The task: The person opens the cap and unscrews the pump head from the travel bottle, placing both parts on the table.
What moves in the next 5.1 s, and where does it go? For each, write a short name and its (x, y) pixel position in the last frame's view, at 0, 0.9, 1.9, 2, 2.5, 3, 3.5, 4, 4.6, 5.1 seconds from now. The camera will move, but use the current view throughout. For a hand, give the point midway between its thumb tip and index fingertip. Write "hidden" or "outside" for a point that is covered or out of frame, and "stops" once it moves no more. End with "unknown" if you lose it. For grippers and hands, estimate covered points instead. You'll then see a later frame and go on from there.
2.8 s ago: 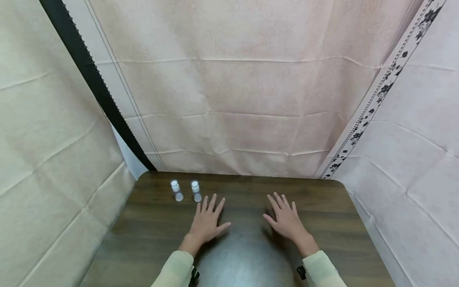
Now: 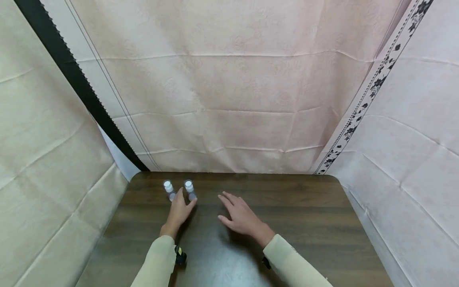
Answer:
clear travel bottle: (191, 195) (192, 195) (198, 195) (200, 196) (209, 199) (218, 201) (230, 205) (239, 208) (244, 210) (245, 212)
clear plastic cap: (188, 183) (188, 183) (200, 183) (203, 184) (215, 186) (230, 190) (244, 199) (252, 206) (257, 207) (259, 209)
white pump head: (189, 187) (190, 187) (200, 187) (202, 188) (213, 190) (227, 193) (239, 201) (247, 206) (252, 208) (254, 210)
left hand: (187, 193) (189, 192) (199, 192) (201, 192) (211, 194) (222, 198) (230, 203) (237, 208) (241, 209) (242, 212)
right hand: (217, 206) (215, 207) (227, 200) (228, 199) (238, 195) (247, 196) (251, 198) (250, 202) (252, 207) (253, 209)

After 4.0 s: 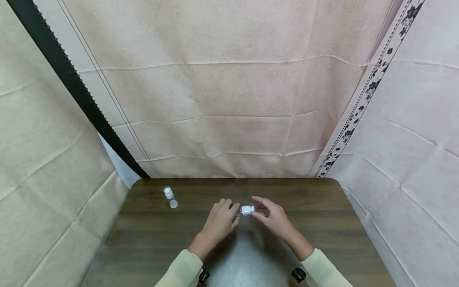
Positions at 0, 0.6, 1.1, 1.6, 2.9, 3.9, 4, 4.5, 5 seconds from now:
clear travel bottle: (239, 212) (244, 214) (245, 216) (244, 218) (245, 219) (235, 213) (233, 213) (231, 212) (228, 212)
clear plastic cap: (252, 210) (257, 211) (259, 213) (260, 215) (265, 218) (264, 211) (264, 210) (266, 207) (261, 204)
white pump head: (247, 210) (252, 212) (254, 214) (254, 216) (255, 218) (246, 212) (245, 210) (242, 209) (240, 208)
left hand: (237, 212) (241, 213) (242, 216) (243, 217) (244, 219) (235, 214) (235, 214) (233, 212) (230, 212)
right hand: (250, 206) (252, 211) (253, 213) (254, 216) (254, 219) (263, 212) (263, 212) (260, 207) (255, 202)

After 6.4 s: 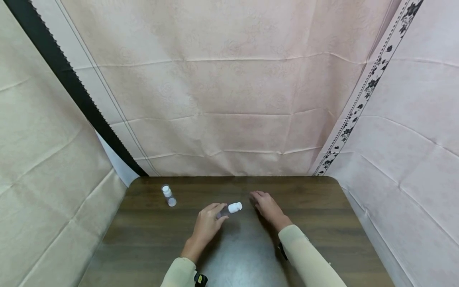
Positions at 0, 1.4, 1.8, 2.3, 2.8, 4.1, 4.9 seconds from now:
clear travel bottle: (224, 211) (232, 213) (239, 217) (242, 217) (243, 217) (245, 213) (247, 213)
white pump head: (235, 207) (242, 212) (248, 216) (251, 216) (252, 217) (254, 213) (257, 212)
left hand: (226, 211) (232, 214) (237, 216) (240, 216) (242, 216) (244, 213) (245, 212)
right hand: (251, 199) (255, 201) (250, 207) (250, 214) (250, 216) (253, 207) (253, 211)

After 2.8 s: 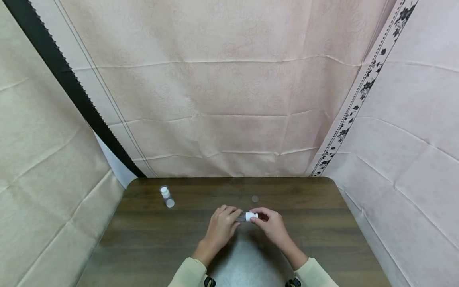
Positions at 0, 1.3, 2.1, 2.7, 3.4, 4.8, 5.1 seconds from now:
white pump head: (250, 217) (252, 213) (255, 212) (256, 209) stops
left hand: (240, 217) (242, 213) (244, 213) (244, 212) stops
right hand: (248, 216) (251, 207) (251, 211) (252, 207) (251, 209) (253, 208) (253, 204)

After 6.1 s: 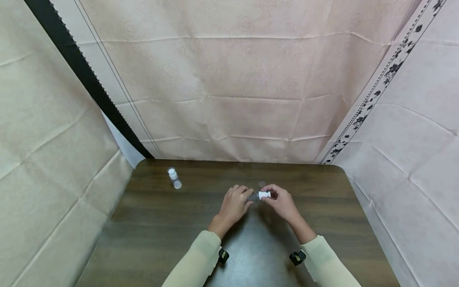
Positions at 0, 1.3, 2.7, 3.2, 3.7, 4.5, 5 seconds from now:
clear travel bottle: (253, 197) (255, 196) (249, 192) (247, 192) (245, 191) (246, 190) (244, 187)
white pump head: (264, 195) (267, 194) (278, 184) stops
left hand: (252, 196) (253, 196) (245, 193) (244, 192) (242, 192) (242, 191) (242, 188)
right hand: (260, 195) (261, 194) (276, 182) stops

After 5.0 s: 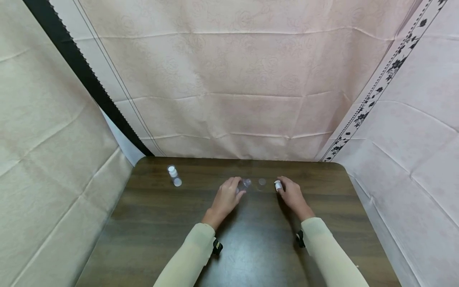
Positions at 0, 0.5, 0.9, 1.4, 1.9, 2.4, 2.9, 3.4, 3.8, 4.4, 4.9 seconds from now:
left hand: (242, 186) (242, 182) (245, 180) (244, 178) (243, 178) (242, 176) (235, 176) (224, 179) (215, 183) (190, 187) (175, 185)
right hand: (277, 183) (279, 183) (276, 186) (273, 198) (268, 207) (270, 205) (281, 193) (293, 186) (289, 189) (261, 192) (239, 198)

